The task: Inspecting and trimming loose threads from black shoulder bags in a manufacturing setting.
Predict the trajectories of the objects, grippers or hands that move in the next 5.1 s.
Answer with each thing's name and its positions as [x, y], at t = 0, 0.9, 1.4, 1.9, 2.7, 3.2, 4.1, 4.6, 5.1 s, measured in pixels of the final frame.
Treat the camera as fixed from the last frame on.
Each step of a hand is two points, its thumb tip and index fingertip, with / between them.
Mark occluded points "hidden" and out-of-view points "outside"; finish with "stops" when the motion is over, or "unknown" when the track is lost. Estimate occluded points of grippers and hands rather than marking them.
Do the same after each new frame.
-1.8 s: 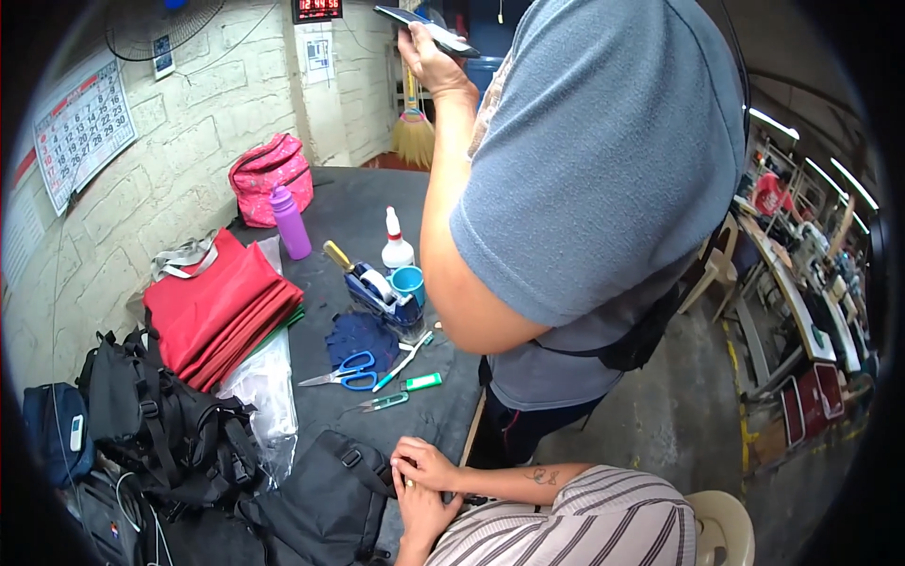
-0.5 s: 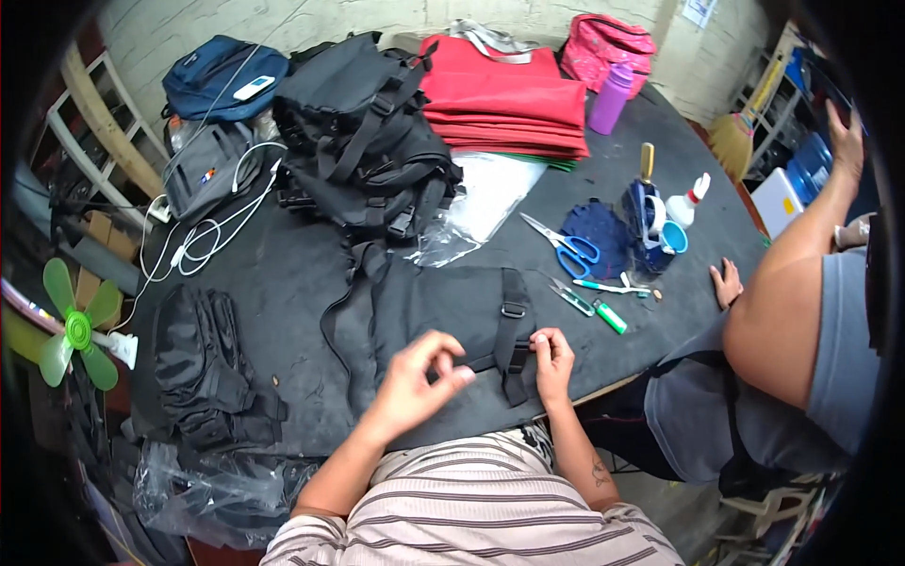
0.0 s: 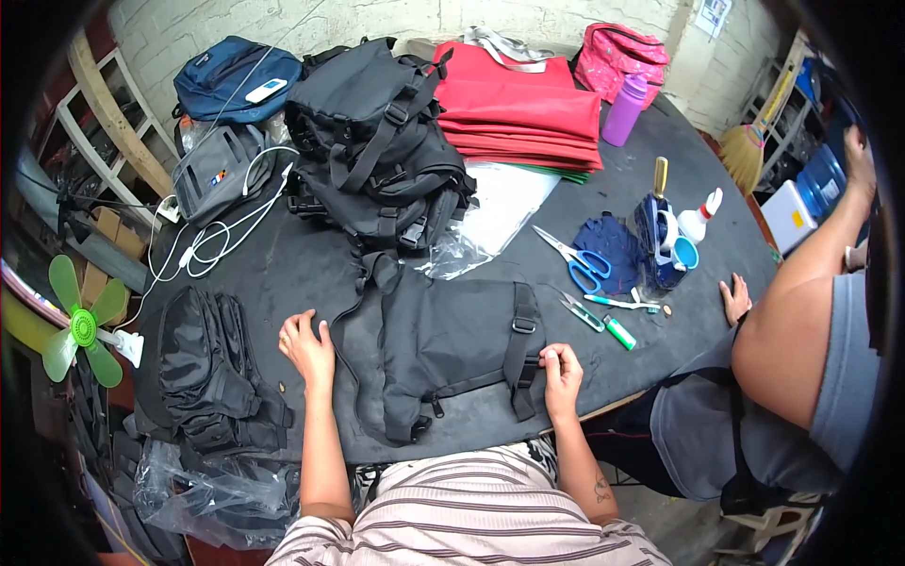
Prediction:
black shoulder bag: [441, 340] [439, 338] [443, 337] [456, 331] [456, 331] [406, 352] stops
green thread snips: [583, 314] [583, 314] [583, 314] [583, 314] [570, 326] [539, 355] [545, 370] [542, 369] [584, 350]
left hand: [322, 325]/[309, 311] [325, 325]/[312, 313] [324, 325]/[312, 312] [319, 298]/[310, 283] [495, 380]/[498, 364] [497, 370]/[500, 356] [475, 349]/[483, 356] [479, 357]/[469, 343] [473, 409]/[460, 384]
right hand: [549, 351]/[544, 355] [551, 350]/[545, 355] [551, 351]/[545, 355] [581, 341]/[593, 323] [577, 332]/[563, 331] [550, 360]/[543, 354] [534, 374]/[545, 362] [532, 371]/[544, 361] [509, 379]/[501, 345]

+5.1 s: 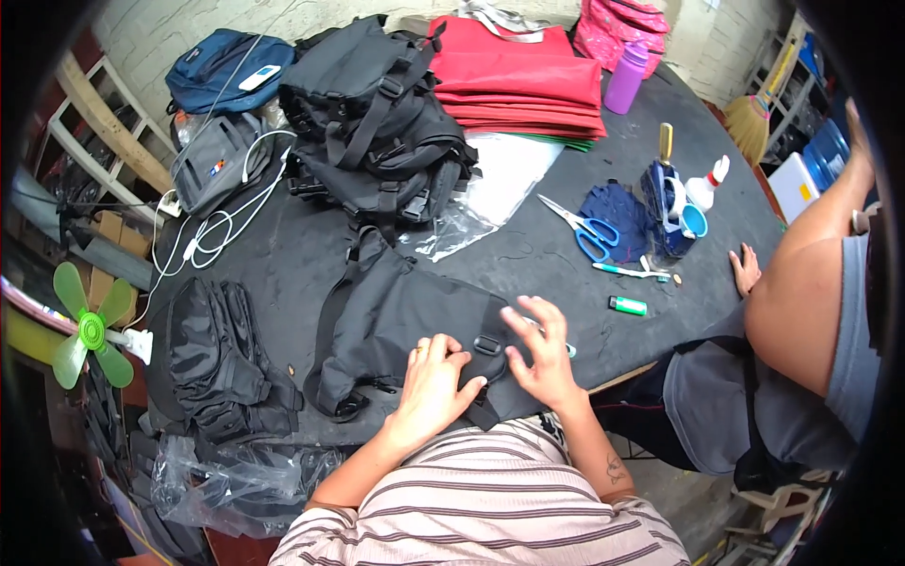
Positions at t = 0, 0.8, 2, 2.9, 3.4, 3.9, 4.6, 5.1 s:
black shoulder bag: [410, 325] [409, 346] [440, 352] [428, 340] [424, 336] [414, 340] stops
left hand: [482, 384]/[469, 359] [471, 454]/[498, 432] [483, 424]/[496, 408] [464, 424]/[474, 411] [462, 420]/[462, 393] [445, 423]/[445, 390] [450, 413]/[448, 385] [450, 420]/[449, 401]
right hand: [517, 351]/[508, 316] [552, 296]/[544, 270] [571, 337]/[563, 311] [476, 444]/[464, 425] [471, 429]/[463, 417] [477, 425]/[458, 402] [457, 420]/[447, 407] [469, 423]/[453, 395]

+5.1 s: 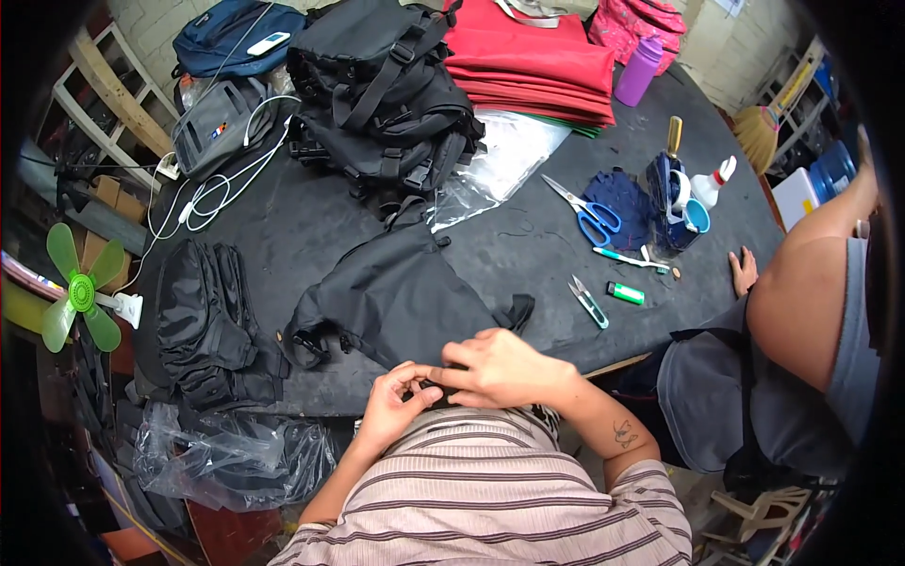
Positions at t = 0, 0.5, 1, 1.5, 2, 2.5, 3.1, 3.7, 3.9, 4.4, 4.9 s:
black shoulder bag: [403, 300] [399, 291] [383, 292] [380, 304] [397, 298] [384, 293] [386, 287] [396, 299] [401, 295] stops
left hand: [440, 394]/[439, 374] [407, 390]/[405, 376] [386, 388]/[391, 382] [395, 395]/[406, 385] [405, 380]/[412, 373] [416, 377]/[421, 374] [422, 373]/[427, 367] [388, 402]/[393, 388] [385, 403]/[392, 392] [442, 366]/[437, 355] [468, 361]/[466, 345]
right hand: [459, 396]/[444, 366] [666, 189]/[635, 195] [655, 159]/[651, 163] [659, 158]/[640, 140] [680, 188]/[656, 137] [451, 380]/[429, 358] [435, 401]/[398, 344] [530, 294]/[543, 261] [521, 288]/[538, 267] [523, 292]/[540, 272] [516, 297]/[533, 271]

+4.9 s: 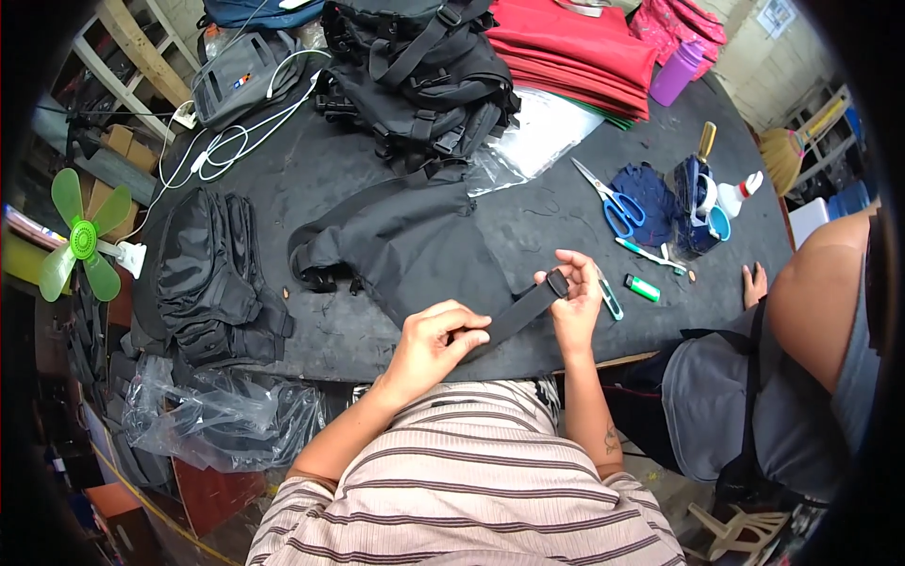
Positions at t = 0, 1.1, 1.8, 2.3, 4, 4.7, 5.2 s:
black shoulder bag: [420, 258] [431, 266] [432, 268] [442, 251] [436, 262] [427, 269] [417, 269]
left hand: [484, 337]/[484, 321] [313, 282]/[310, 278] [337, 278]/[335, 278] [340, 280]/[338, 280] [338, 309]/[332, 301] [410, 390]/[405, 357] [366, 362]/[367, 346]
right hand: [538, 278]/[558, 254] [523, 271]/[536, 260] [521, 273]/[531, 269] [519, 275]/[527, 268] [542, 283]/[572, 263] [526, 292]/[562, 265] [487, 352]/[510, 281]

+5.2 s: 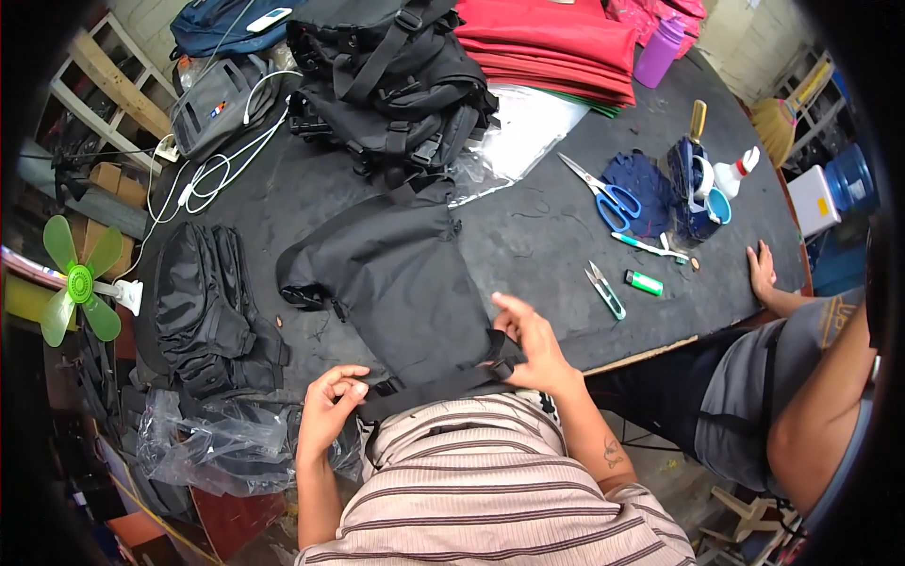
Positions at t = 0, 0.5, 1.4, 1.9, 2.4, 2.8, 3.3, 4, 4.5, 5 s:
black shoulder bag: [403, 290] [401, 292] [415, 313] [429, 293] [432, 288] [446, 294] [455, 306] [457, 301] [462, 298] [438, 292]
green lighter: [645, 283] [645, 283] [645, 283] [645, 283] [645, 283] [645, 283] [634, 279] [524, 272] [534, 261] [545, 262]
left hand: [362, 388]/[363, 371] [359, 315]/[341, 330] [209, 298]/[241, 233] [251, 248]/[253, 228] [280, 243]/[272, 219] [366, 189]/[360, 152] [500, 173]/[517, 149] [531, 148]/[523, 139] [518, 146]/[514, 140] [498, 253]/[508, 236]
right hand: [483, 368]/[500, 294] [508, 280]/[510, 259] [537, 200]/[552, 127] [577, 162]/[610, 127] [572, 164]/[609, 132] [536, 181]/[566, 142] [630, 282]/[636, 260] [499, 275]/[522, 258] [511, 266]/[514, 262] [522, 258]/[519, 267]

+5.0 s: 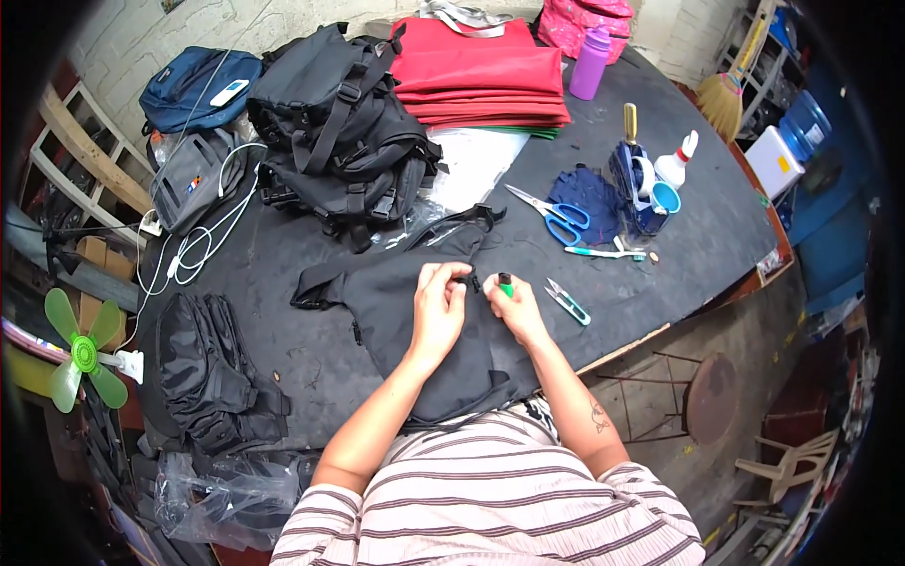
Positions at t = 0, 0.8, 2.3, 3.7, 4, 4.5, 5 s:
black shoulder bag: [413, 328] [420, 327] [429, 330] [430, 339] [437, 338] stops
green lighter: [506, 286] [532, 285] [517, 247] [499, 249] [485, 218] [487, 236] hidden
left hand: [461, 285]/[467, 269] [370, 312]/[323, 285] [451, 190]/[450, 201] [478, 210]/[468, 200] [444, 191]/[458, 200] [446, 193]/[457, 204] [455, 205]/[447, 196]
right hand: [486, 286]/[485, 294] [506, 277]/[511, 284] [524, 212]/[510, 217] [493, 205]/[494, 204] [477, 220]/[485, 209] [473, 225]/[491, 216] [499, 227]/[513, 226]

